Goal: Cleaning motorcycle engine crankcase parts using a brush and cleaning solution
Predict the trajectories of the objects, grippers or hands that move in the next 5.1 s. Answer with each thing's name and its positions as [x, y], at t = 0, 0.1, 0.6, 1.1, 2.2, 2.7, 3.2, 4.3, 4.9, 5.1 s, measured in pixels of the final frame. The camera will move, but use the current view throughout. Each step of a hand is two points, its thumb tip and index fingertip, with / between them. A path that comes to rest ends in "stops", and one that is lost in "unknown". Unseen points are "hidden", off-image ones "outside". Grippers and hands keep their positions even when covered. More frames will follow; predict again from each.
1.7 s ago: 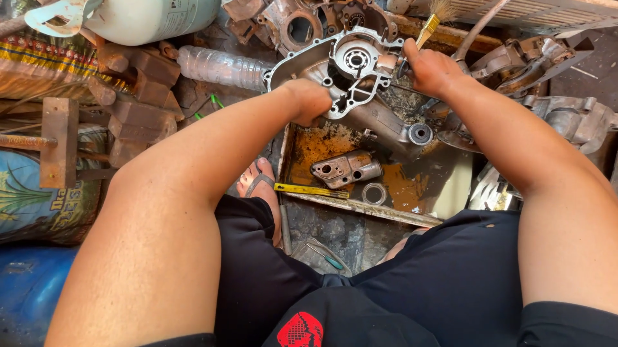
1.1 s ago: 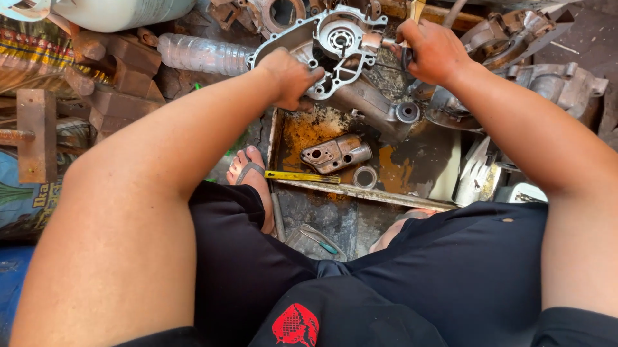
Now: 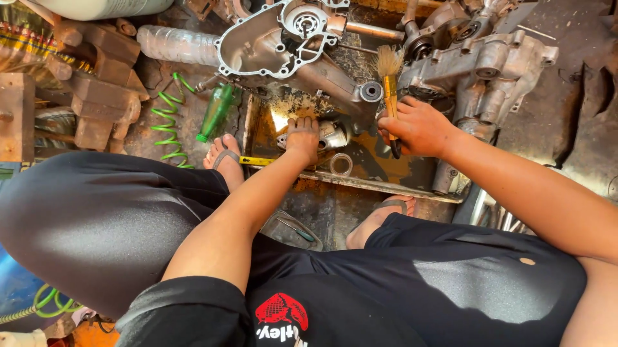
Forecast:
paintbrush with gold ferrule: [390, 98] [393, 99] [393, 100] [379, 92] outside [337, 27] [336, 95] [337, 96] [334, 96] [342, 51]
small metal engine cover with holes: [321, 136] [321, 136] [314, 151] [312, 150] [323, 90] [288, 86] [327, 71] [335, 77] [332, 77] [322, 84]
left hand: [314, 152]/[313, 127] [314, 151]/[315, 127] [316, 151]/[308, 139] [299, 139]/[310, 137] [323, 79]/[327, 58] [286, 61]/[280, 49] [315, 46]/[305, 45] [339, 31]/[329, 28] [341, 42]/[332, 32] [335, 31]/[324, 35]
right hand: [382, 132]/[383, 125] [384, 135]/[385, 127] [385, 133]/[384, 130] [350, 141]/[362, 120] [338, 61]/[335, 4] [335, 46]/[322, 31] [332, 97]/[332, 101] [325, 101]/[333, 108] [328, 99]/[328, 103] [335, 56]/[343, 59]

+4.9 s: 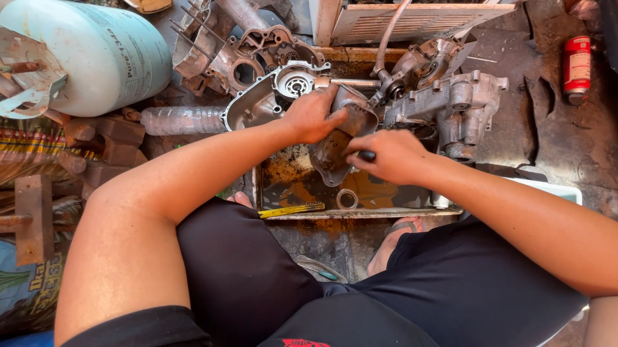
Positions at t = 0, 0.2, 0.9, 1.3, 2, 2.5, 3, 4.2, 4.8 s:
paintbrush with gold ferrule: [355, 153] [362, 122] [354, 123] [352, 148] [344, 133] [353, 155] [346, 165] [349, 152] [353, 126]
small metal engine cover with holes: [343, 135] [337, 142] [324, 135] [328, 141] [328, 148] [334, 142] [339, 132] [336, 137] [330, 142]
left hand: [349, 109]/[336, 101] [345, 103]/[332, 105] [317, 92]/[307, 103] [329, 104]/[314, 112] [326, 103]/[317, 119] [324, 99]/[323, 111] [330, 98]/[329, 111] [340, 103]/[326, 104] [339, 97]/[328, 105]
right hand: [351, 157]/[351, 159] [357, 126]/[362, 126] [354, 135]/[355, 133] [349, 154]/[350, 154] [341, 141]/[343, 136] [343, 161]/[340, 165] [332, 164]/[340, 167] [339, 154]/[352, 154] [347, 130]/[357, 129]

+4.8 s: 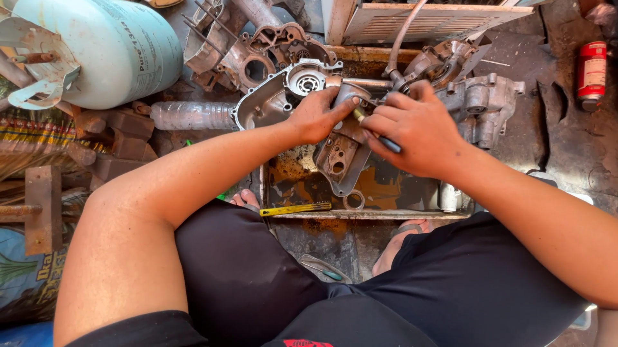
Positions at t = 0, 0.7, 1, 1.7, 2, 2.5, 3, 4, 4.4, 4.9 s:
paintbrush with gold ferrule: [371, 128] [441, 101] [424, 126] [407, 123] [409, 120] [422, 113] [420, 105] [442, 117] [443, 108] [426, 130]
small metal engine cover with holes: [345, 143] [355, 143] [348, 155] [340, 161] [337, 161] [339, 158] [348, 157] [353, 154] [363, 153] [372, 138]
left hand: [357, 98]/[343, 106] [353, 148]/[355, 119] [355, 156]/[355, 129] [364, 162]/[349, 129] [365, 163]/[349, 132] [364, 151]/[346, 127] [360, 132]/[348, 124] [352, 164]/[365, 132] [354, 170]/[363, 137] [366, 162]/[366, 123]
right hand: [365, 132]/[375, 131] [440, 100]/[441, 101] [416, 131]/[412, 128] [409, 124]/[405, 124] [405, 116]/[404, 120] [413, 111]/[416, 112] [419, 103]/[419, 103] [441, 105]/[437, 113] [441, 117]/[423, 118] [396, 137]/[394, 121]

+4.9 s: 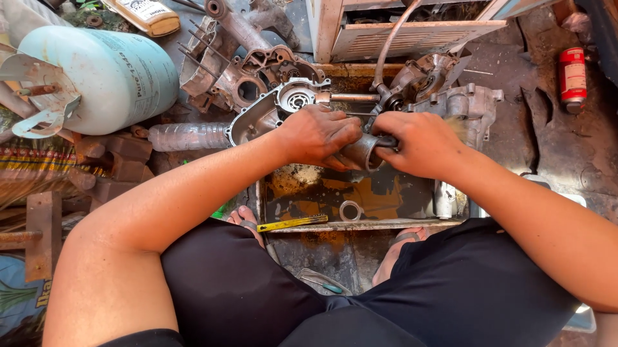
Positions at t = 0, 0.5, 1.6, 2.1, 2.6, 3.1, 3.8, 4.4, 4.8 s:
paintbrush with gold ferrule: [406, 140] [474, 97] [408, 115] [404, 117] [415, 103] [405, 101] [405, 108] [393, 102] [380, 119]
small metal engine cover with holes: [355, 150] [385, 95] [334, 123] [333, 125] [330, 115] [329, 107] [336, 106] [327, 105] [330, 117]
left hand: [352, 173]/[349, 136] [315, 76]/[320, 84] [339, 81]/[346, 95] [336, 74]/[345, 97] [317, 55]/[330, 81] [307, 51]/[320, 69] [313, 55]/[328, 69] [307, 57]/[323, 72] [310, 67]/[318, 86]
right hand: [378, 148]/[376, 133] [428, 114]/[425, 109] [412, 117]/[400, 114] [410, 118]/[399, 117] [434, 91]/[417, 98] [429, 84]/[410, 92] [417, 91]/[406, 102] [418, 90]/[402, 96] [386, 133]/[377, 134]

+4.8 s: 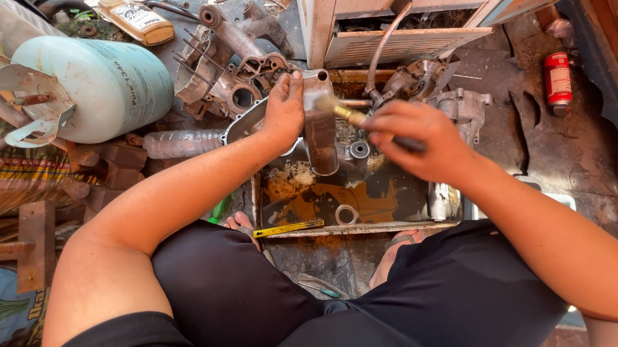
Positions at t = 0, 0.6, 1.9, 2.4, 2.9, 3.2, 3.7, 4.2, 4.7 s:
paintbrush with gold ferrule: [367, 122] [357, 152] [357, 165] [429, 117] [412, 148] [409, 130] [422, 130] [461, 129] [391, 142]
small metal engine cover with holes: [320, 121] [319, 115] [313, 106] [333, 115] [338, 109] [342, 108] [350, 120] [339, 136] [348, 154]
left hand: [299, 73]/[308, 91] [300, 63]/[308, 86] [294, 57]/[304, 81] [312, 58]/[323, 74] [305, 49]/[321, 61] [301, 55]/[316, 71] [337, 143]/[330, 106] [316, 127]/[297, 108] [329, 139]/[320, 136]
right hand: [373, 136]/[364, 137] [359, 172]/[367, 169] [360, 182]/[371, 181] [425, 123]/[400, 126] [375, 139]/[368, 130] [374, 125]/[382, 117] [389, 137]/[393, 121] [454, 104]/[444, 111] [399, 139]/[388, 141]

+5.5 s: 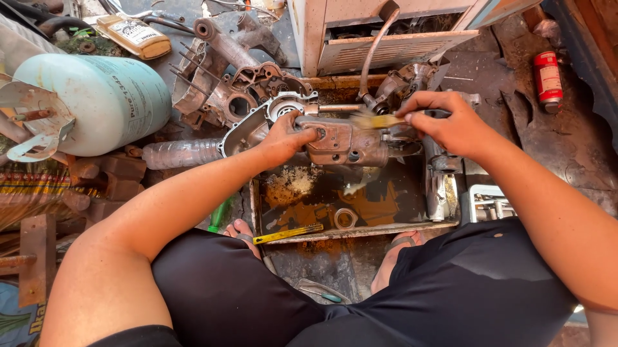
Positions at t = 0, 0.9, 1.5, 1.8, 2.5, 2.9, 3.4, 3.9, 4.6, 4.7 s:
paintbrush with gold ferrule: [398, 120] [376, 112] [412, 97] [405, 93] [408, 112] [396, 113] [380, 129] [360, 139] [376, 120] [377, 131]
small metal engine cover with holes: [339, 141] [324, 100] [324, 97] [331, 113] [332, 130] [331, 126] [327, 115] [329, 120] [342, 135] [341, 136]
left hand: [316, 133]/[309, 126] [302, 96]/[292, 102] [299, 96]/[286, 97] [301, 108]/[293, 106] [312, 133]/[305, 116] [299, 119]/[292, 115] [305, 111]/[296, 114] [315, 118]/[304, 118] [325, 150]/[318, 124] [326, 150]/[316, 122]
right hand: [414, 122]/[401, 123] [385, 123]/[372, 124] [417, 103]/[409, 99] [423, 96]/[415, 94] [414, 114]/[406, 115] [404, 110]/[391, 107] [379, 134]/[378, 134] [364, 147]/[359, 153] [387, 120]/[376, 122] [382, 128]/[371, 130]

